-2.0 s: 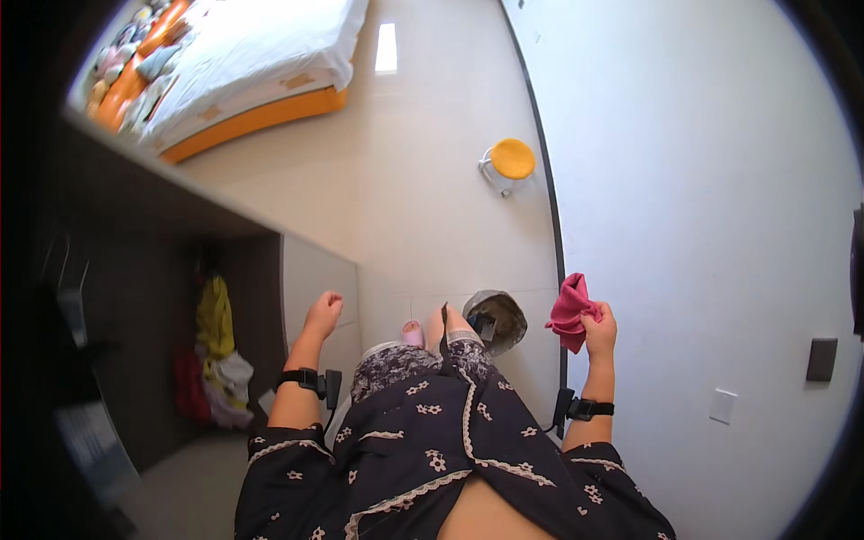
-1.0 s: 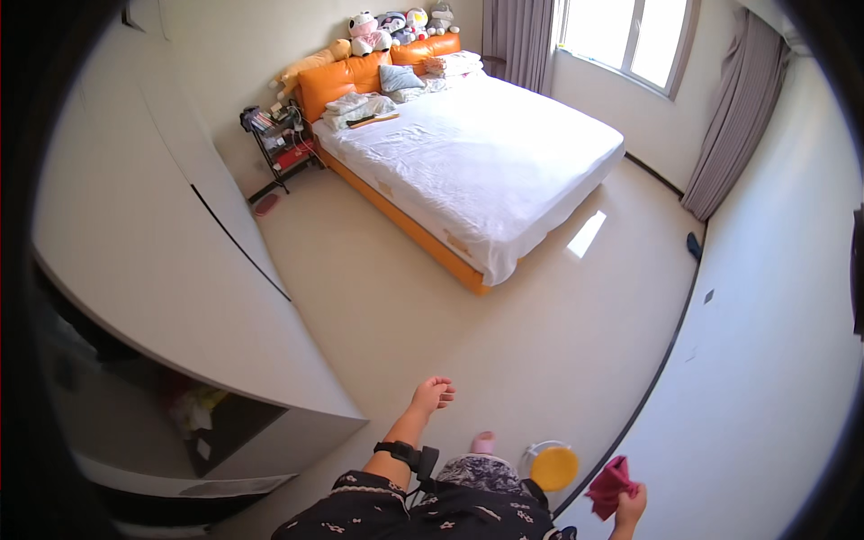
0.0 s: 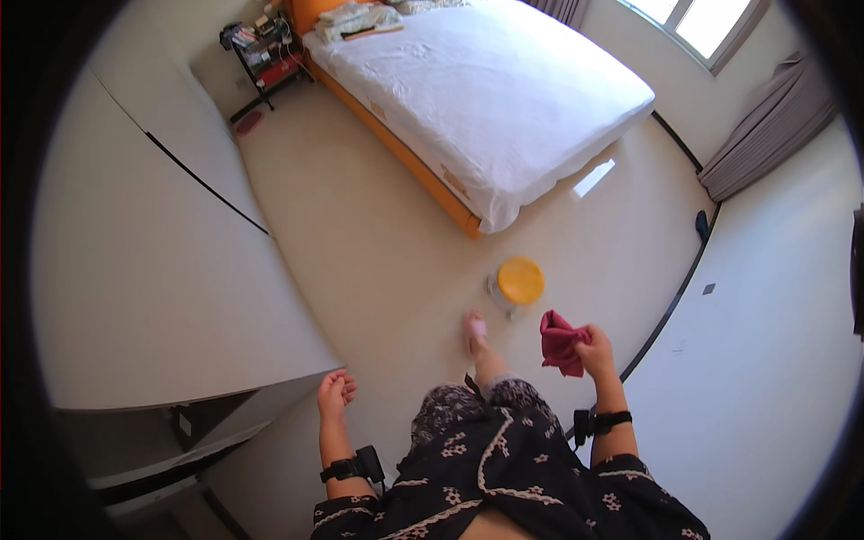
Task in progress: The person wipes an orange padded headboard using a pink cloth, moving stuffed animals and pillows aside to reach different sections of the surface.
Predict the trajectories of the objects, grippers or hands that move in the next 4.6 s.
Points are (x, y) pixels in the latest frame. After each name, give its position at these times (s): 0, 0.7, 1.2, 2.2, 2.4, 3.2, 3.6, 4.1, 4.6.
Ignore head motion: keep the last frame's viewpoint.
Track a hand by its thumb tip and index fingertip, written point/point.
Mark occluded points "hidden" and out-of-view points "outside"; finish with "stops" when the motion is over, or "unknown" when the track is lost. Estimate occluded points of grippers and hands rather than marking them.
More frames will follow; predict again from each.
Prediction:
pink cloth: (562, 343) (523, 211) (472, 141) (314, 169) (346, 153) (473, 163) (500, 152) (467, 171) (355, 293)
left hand: (341, 377)/(345, 374) (305, 317)/(308, 316) (268, 197)/(272, 198) (308, 161)/(311, 165) (340, 146)/(341, 148) (469, 151)/(465, 149) (498, 140)/(495, 140) (465, 163)/(458, 162) (345, 287)/(341, 286)
right hand: (577, 341)/(579, 336) (538, 205)/(538, 200) (479, 133)/(481, 132) (506, 179)/(511, 183) (549, 209)/(552, 214) (624, 322)/(621, 323) (602, 331)/(600, 333) (596, 337)/(594, 338) (574, 233)/(573, 234)

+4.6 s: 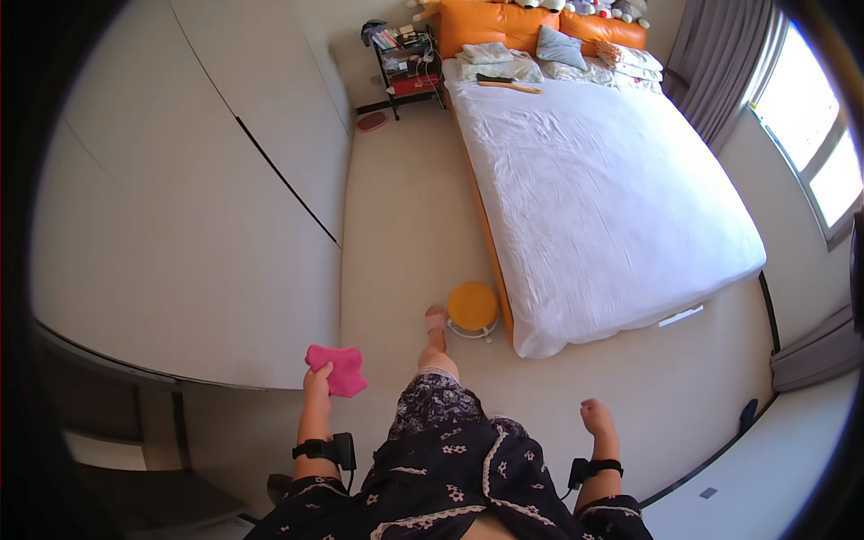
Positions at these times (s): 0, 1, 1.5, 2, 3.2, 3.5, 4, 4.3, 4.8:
pink cloth: (337, 369) (327, 242) (344, 195) (372, 140) (457, 41) (463, 35) (471, 20) (481, 7) (463, 6)
left hand: (330, 362)/(331, 356) (322, 237)/(325, 238) (338, 189)/(337, 192) (369, 135)/(368, 140) (422, 36)/(425, 39) (418, 34)/(422, 37) (421, 25)/(424, 28) (422, 20)/(425, 22) (446, 6)/(448, 2)
right hand: (582, 408)/(583, 407) (509, 274)/(513, 278) (521, 196)/(525, 202) (488, 104)/(489, 108) (461, 36)/(460, 39) (468, 29)/(468, 33) (473, 15)/(476, 19) (480, 4)/(484, 6) (461, 10)/(460, 6)

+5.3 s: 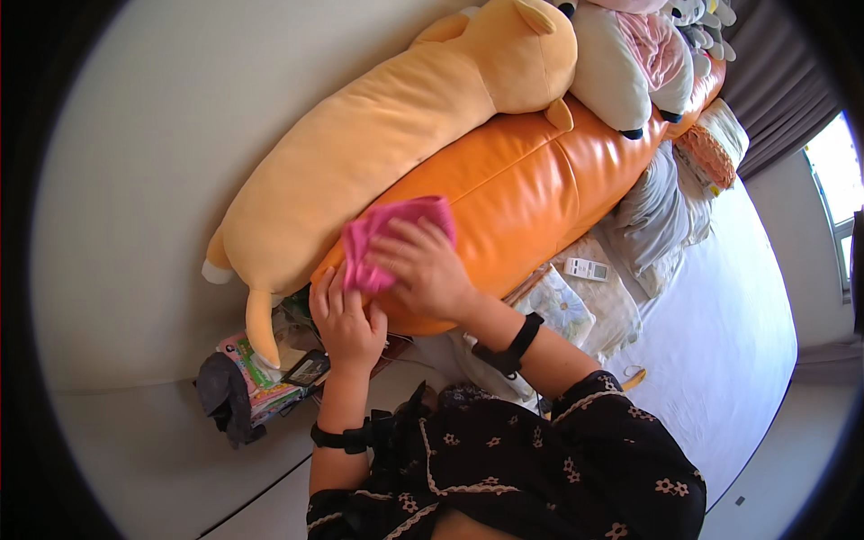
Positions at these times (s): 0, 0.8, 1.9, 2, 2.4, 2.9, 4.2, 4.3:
pink cloth: (394, 236) (415, 361) (462, 416) (472, 420) (566, 456) (592, 499) (598, 157) (583, 147)
long tan plush animal: (378, 139) (372, 147) (346, 132) (362, 143) (676, 325) (638, 367) (625, 371) (625, 371)
orange padded headboard cushion: (499, 202) (499, 202) (499, 202) (499, 202) (499, 202) (499, 202) (475, 233) (478, 231)
left hand: (372, 301)/(360, 270) (284, 283)/(250, 247) (187, 375)/(189, 341) (201, 403)/(204, 368) (585, 410)/(599, 406) (602, 384)/(606, 390) (359, 291)/(340, 263) (363, 292)/(347, 266)
right hand: (400, 279)/(376, 258) (429, 377)/(412, 360) (466, 431)/(471, 420) (475, 435)/(481, 422) (564, 467)/(566, 460) (595, 505)/(596, 499) (617, 159)/(619, 145) (595, 143)/(597, 132)

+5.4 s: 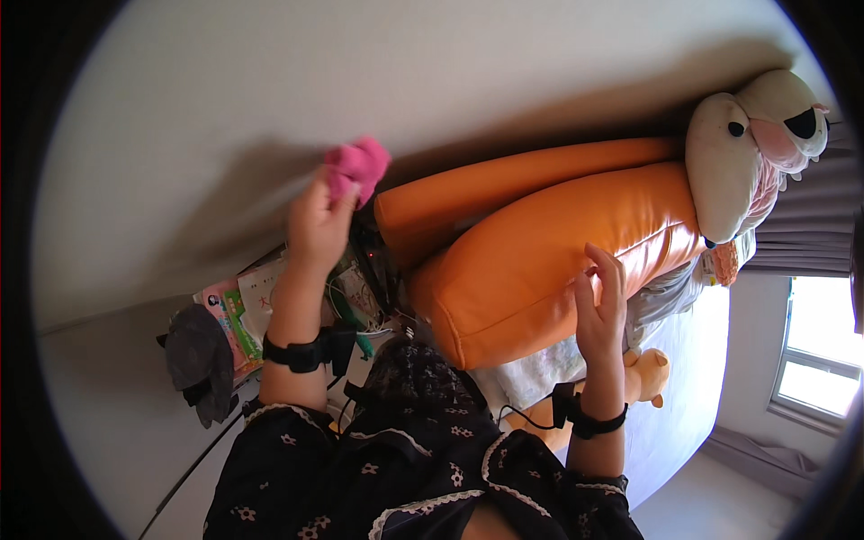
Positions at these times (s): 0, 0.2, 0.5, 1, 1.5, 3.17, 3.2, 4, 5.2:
pink cloth: (355, 170) (405, 209) (419, 207) (513, 180) hidden (365, 221) (362, 219) (607, 243) (625, 297)
orange padded headboard cushion: (553, 263) (558, 264) (574, 256) (611, 254) (614, 237) (594, 266) (596, 268) (604, 280) (607, 284)
left hand: (362, 190)/(360, 173) (402, 239)/(420, 219) (411, 222)/(431, 212) (502, 175)/(522, 169) (638, 152)/(649, 149) (354, 208)/(379, 203) (350, 210)/(375, 206) (511, 326)/(532, 279) (508, 338)/(535, 313)
right hand: (573, 281)/(585, 250) (568, 272)/(573, 248) (561, 271)/(569, 246) (549, 275)/(566, 249) (542, 280)/(557, 248) (560, 270)/(569, 247) (561, 274)/(572, 250) (592, 256)/(603, 239) (608, 301)/(619, 289)

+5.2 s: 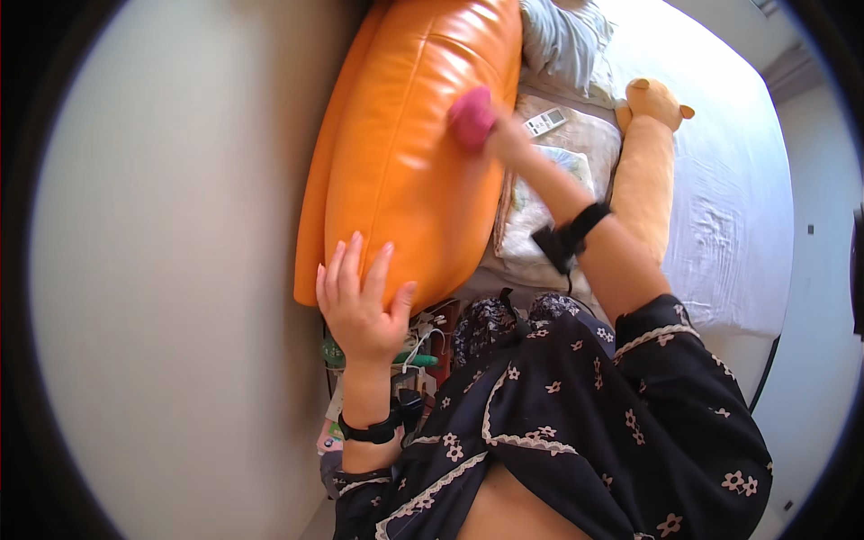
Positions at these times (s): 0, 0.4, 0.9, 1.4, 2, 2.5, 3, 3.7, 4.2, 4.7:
pink cloth: (471, 117) (482, 199) (459, 340) (506, 103) (523, 151) (470, 305) (465, 221) (604, 265) (615, 271) (573, 350)
orange padded headboard cushion: (416, 148) (412, 155) (419, 159) (424, 146) (409, 157) (410, 171) (406, 166) (421, 162) (421, 145) (421, 145)
left hand: (400, 280)/(383, 249) (358, 270)/(347, 244) (358, 269)/(345, 242) (392, 283)/(355, 234) (355, 266)/(333, 225) (357, 265)/(337, 224) (357, 258)/(340, 218) (370, 250)/(342, 216) (484, 327)/(461, 306) (568, 370)/(558, 337)
right hand: (468, 137)/(454, 123) (499, 202)/(484, 185) (465, 316)/(450, 305) (504, 118)/(504, 106) (519, 155)/(527, 145) (471, 287)/(465, 281) (471, 237)/(467, 222) (607, 263)/(598, 248) (620, 273)/(612, 251) (580, 353)/(564, 333)

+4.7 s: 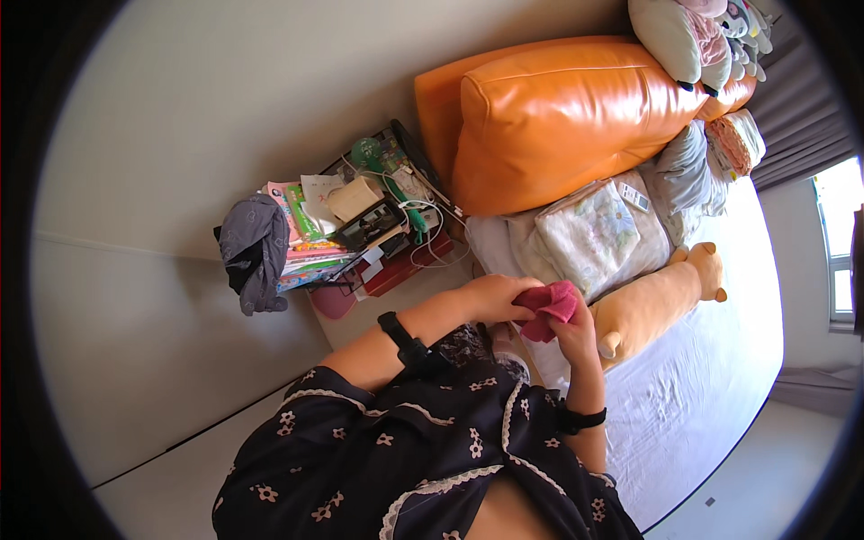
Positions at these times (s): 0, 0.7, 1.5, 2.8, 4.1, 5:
pink cloth: (545, 308) (577, 345) (651, 440) hidden (719, 263) (799, 299)
left hand: (530, 318)/(544, 287) (567, 354)/(564, 336) (616, 439)/(618, 424) (560, 105)/(558, 71) (562, 112)/(560, 78) (577, 115)/(571, 78)
right hand: (548, 317)/(552, 288) (593, 350)/(612, 332) (659, 444)/(656, 429) unknown

